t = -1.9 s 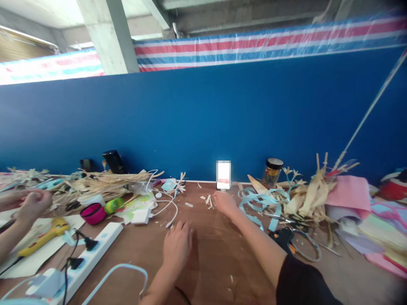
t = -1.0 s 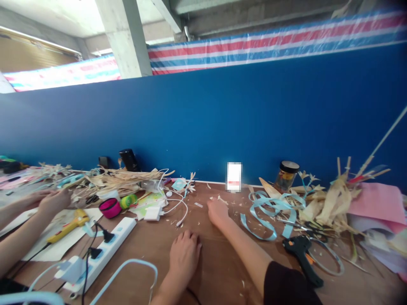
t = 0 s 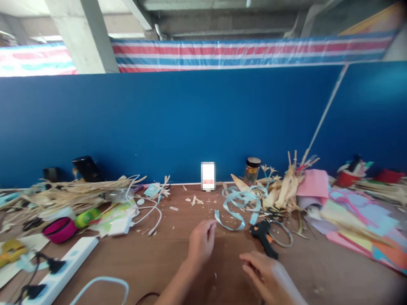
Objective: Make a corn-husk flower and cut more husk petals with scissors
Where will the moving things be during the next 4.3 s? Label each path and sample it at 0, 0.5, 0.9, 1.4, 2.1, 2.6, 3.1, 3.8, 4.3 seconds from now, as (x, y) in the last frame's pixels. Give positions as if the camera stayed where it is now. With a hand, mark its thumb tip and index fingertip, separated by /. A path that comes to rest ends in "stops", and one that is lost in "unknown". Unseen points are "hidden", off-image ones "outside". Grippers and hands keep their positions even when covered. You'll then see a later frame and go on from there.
black hot glue gun: (263, 236) (263, 236) (264, 235) (282, 237) (294, 241) (295, 237) (297, 237) (284, 237) (294, 236)
left hand: (214, 226)/(219, 225) (214, 229)/(211, 236) (223, 247)/(223, 251) (227, 254)/(223, 262) (231, 263)/(229, 258) (229, 252)/(229, 261) (230, 251)/(232, 258) (250, 250)/(249, 255) (247, 241)/(246, 237)
right hand: (248, 266)/(240, 262) (291, 279)/(282, 271) (265, 251)/(267, 240) (294, 253)/(293, 245) (305, 257)/(306, 250) (305, 253)/(306, 246) (306, 254)/(307, 247) (292, 251)/(294, 247) (299, 251)/(303, 247)

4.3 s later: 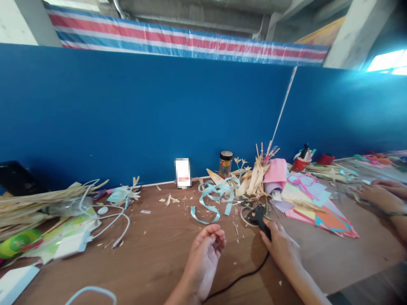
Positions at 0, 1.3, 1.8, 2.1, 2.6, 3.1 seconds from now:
left hand: (217, 233)/(216, 230) (241, 208)/(246, 214) (229, 220)/(235, 223) (223, 234)/(226, 233) (203, 265)/(213, 255) (196, 276)/(206, 266)
right hand: (264, 231)/(267, 227) (272, 231)/(274, 227) (265, 230)/(269, 227) (261, 235)/(259, 223) (213, 251)/(204, 252) (208, 249)/(200, 253)

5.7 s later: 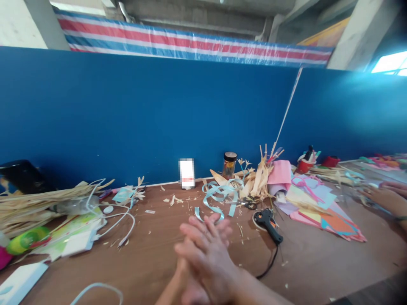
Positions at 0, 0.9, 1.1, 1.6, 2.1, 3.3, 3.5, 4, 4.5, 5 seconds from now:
broad pointed corn husk: (219, 179) (219, 179) (220, 178) (223, 175) (212, 182) (193, 200) (187, 207) (192, 211) (193, 221) (196, 218)
right hand: (213, 277)/(200, 224) (224, 181)/(226, 178) unknown

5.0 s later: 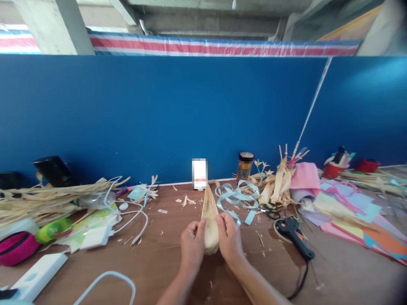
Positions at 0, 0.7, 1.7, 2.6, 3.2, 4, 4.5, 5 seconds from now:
broad pointed corn husk: (211, 221) (208, 206) (208, 212) (189, 220) (187, 220) (186, 221) (181, 223) (173, 225)
black-handled scissors: (268, 210) (268, 210) (268, 210) hidden hidden (272, 175) (249, 198) (216, 238)
left hand: (204, 220)/(207, 231) (212, 227)/(210, 228) (208, 222)/(210, 232) (203, 222)/(200, 228) (203, 222)/(203, 230) (202, 221)/(202, 226) (197, 219)/(196, 223) (191, 217)/(191, 220)
right hand: (220, 217)/(218, 224) (220, 216)/(220, 223) (215, 220)/(215, 227) (245, 203)/(245, 206) unknown

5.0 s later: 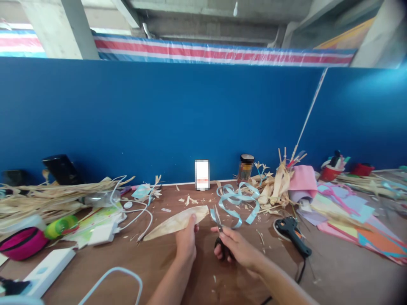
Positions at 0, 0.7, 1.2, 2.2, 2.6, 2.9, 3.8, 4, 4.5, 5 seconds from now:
black-handled scissors: (220, 234) (208, 233) (211, 237) (211, 231) (211, 231) (210, 231) (211, 230) (211, 230) (213, 231) (219, 227)
left hand: (195, 215)/(194, 218) (190, 213)/(187, 214) (191, 210)/(188, 210) (200, 215)/(200, 222) (201, 216)/(198, 220) (200, 216)/(198, 219) (201, 217)/(199, 219) (201, 217)/(199, 219) (201, 217)/(198, 218) (193, 214)/(191, 214)
right hand: (220, 230)/(213, 227) (203, 239)/(202, 226) (206, 237)/(203, 235) (206, 236)/(203, 235) (206, 236)/(204, 236) (206, 236)/(205, 237) (207, 237)/(205, 239) (207, 238)/(206, 239) (206, 239)/(206, 242) (217, 238)/(223, 237)

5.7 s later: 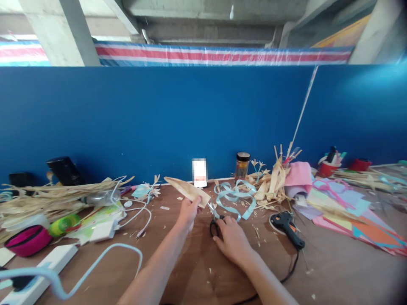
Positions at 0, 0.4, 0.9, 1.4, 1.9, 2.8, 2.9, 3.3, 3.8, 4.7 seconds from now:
broad pointed corn husk: (188, 191) (192, 197) (201, 196) (207, 202) (207, 201) (213, 210) (211, 211) (211, 214) (203, 239) (205, 253)
black-handled scissors: (216, 220) (202, 227) stops
corn-husk flower sprig: (154, 187) (154, 187) (154, 187) (154, 187) (154, 187) (154, 187) (154, 187) (154, 187) (154, 187) (154, 170)
left hand: (203, 197)/(202, 196) (205, 208)/(203, 206) (209, 211)/(208, 206) (206, 210)/(206, 213) (202, 208)/(201, 207) (207, 212)/(204, 215) (205, 209)/(206, 212) (208, 213)/(208, 215) (151, 199)/(152, 200) (148, 200)/(150, 199)
right hand: (217, 237)/(217, 226) (211, 240)/(216, 223) (206, 210)/(208, 209) (214, 207)/(214, 217) (214, 207)/(215, 213) (216, 206)/(217, 211) (216, 208)/(215, 213) (216, 210)/(216, 213) (207, 217)/(207, 209) (209, 215)/(209, 208)

